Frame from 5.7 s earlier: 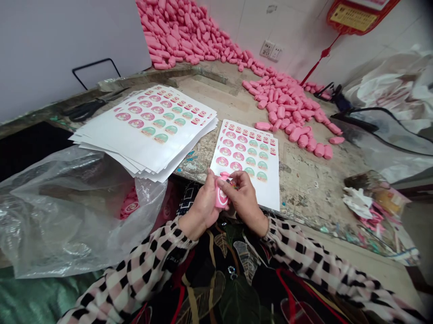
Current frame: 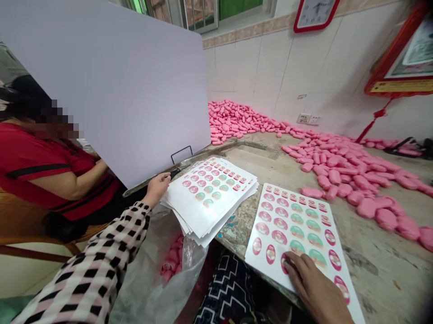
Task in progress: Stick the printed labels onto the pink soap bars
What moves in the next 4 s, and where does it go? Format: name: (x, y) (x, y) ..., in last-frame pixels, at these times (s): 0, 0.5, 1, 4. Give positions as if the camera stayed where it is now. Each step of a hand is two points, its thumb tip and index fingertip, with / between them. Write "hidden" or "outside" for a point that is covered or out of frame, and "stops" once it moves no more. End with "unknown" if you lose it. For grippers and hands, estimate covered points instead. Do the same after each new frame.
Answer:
bent metal raking strip: (200, 157) (212, 155) (230, 151) (397, 177)
right hand: (290, 266)/(285, 258) (292, 258)/(277, 245) (283, 239)/(273, 229) (378, 228)/(380, 230)

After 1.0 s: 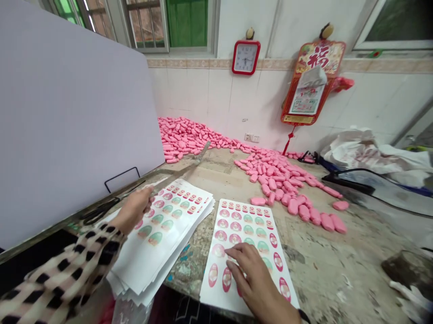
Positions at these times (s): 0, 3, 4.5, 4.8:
bent metal raking strip: (177, 176) (299, 184) (299, 170) (306, 175)
right hand: (233, 265)/(225, 255) (299, 227)/(301, 228) (303, 181)/(305, 180) (321, 190)/(321, 190)

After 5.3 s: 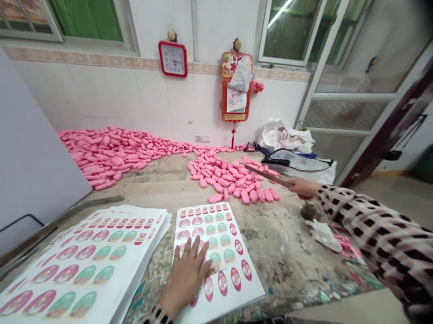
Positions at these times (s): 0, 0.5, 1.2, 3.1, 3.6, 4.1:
bent metal raking strip: (269, 177) (313, 230) hidden hidden (196, 170) (245, 201)
heap of pink soap bars: (230, 178) (231, 192) (234, 199) (234, 199) (219, 176) (235, 193)
right hand: (290, 191)/(286, 187) (349, 276)/(341, 252) unknown

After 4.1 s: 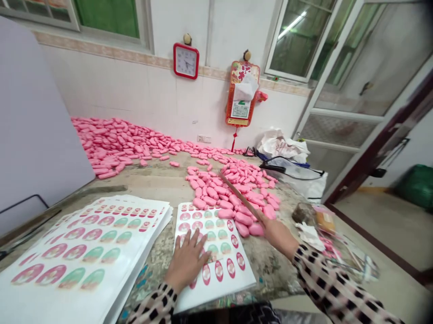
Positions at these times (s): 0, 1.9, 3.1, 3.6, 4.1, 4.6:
bent metal raking strip: (244, 200) (274, 179) (296, 205) (288, 206) (281, 207) (293, 236)
heap of pink soap bars: (235, 192) (238, 191) (232, 195) (230, 196) (227, 198) (227, 202)
right hand: (262, 223)/(257, 211) (282, 189)/(281, 190) (298, 231)/(296, 229) unknown

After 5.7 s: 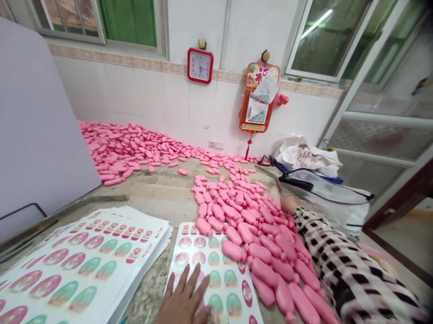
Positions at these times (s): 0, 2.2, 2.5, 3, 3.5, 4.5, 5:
bent metal raking strip: hidden hidden (222, 174) (185, 196) (203, 195) (247, 250) (219, 185)
heap of pink soap bars: hidden (274, 267) (274, 267) (274, 267) (256, 227) (269, 240) (243, 221)

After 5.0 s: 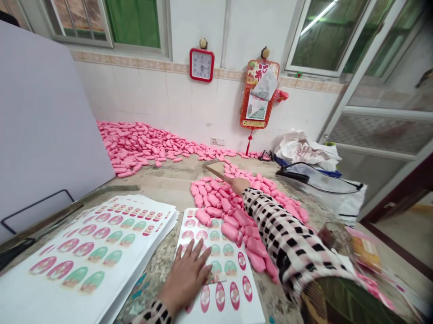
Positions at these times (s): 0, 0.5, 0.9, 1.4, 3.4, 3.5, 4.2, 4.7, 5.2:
bent metal raking strip: (219, 175) (237, 189) (257, 225) (230, 224) (123, 216) stops
full sheet of printed labels: (212, 257) (212, 257) (212, 257) (212, 257) (212, 257) (212, 257) (214, 264) (212, 268) (215, 266)
heap of pink soap bars: (240, 205) (246, 212) (258, 215) stops
left hand: (210, 267)/(212, 249) (211, 267)/(211, 249) (211, 270)/(211, 250) (212, 273)/(211, 252) (208, 272)/(209, 258) (208, 272)/(210, 256) (187, 256)/(188, 249) (173, 292)/(168, 285) (172, 299)/(169, 304)
right hand: (232, 183)/(228, 178) (249, 206)/(242, 193) (296, 284)/(285, 256) (263, 285)/(255, 258) (135, 304)/(125, 286) (190, 283)/(180, 270) (207, 288)/(206, 280) (211, 288)/(216, 278) (262, 281)/(265, 280)

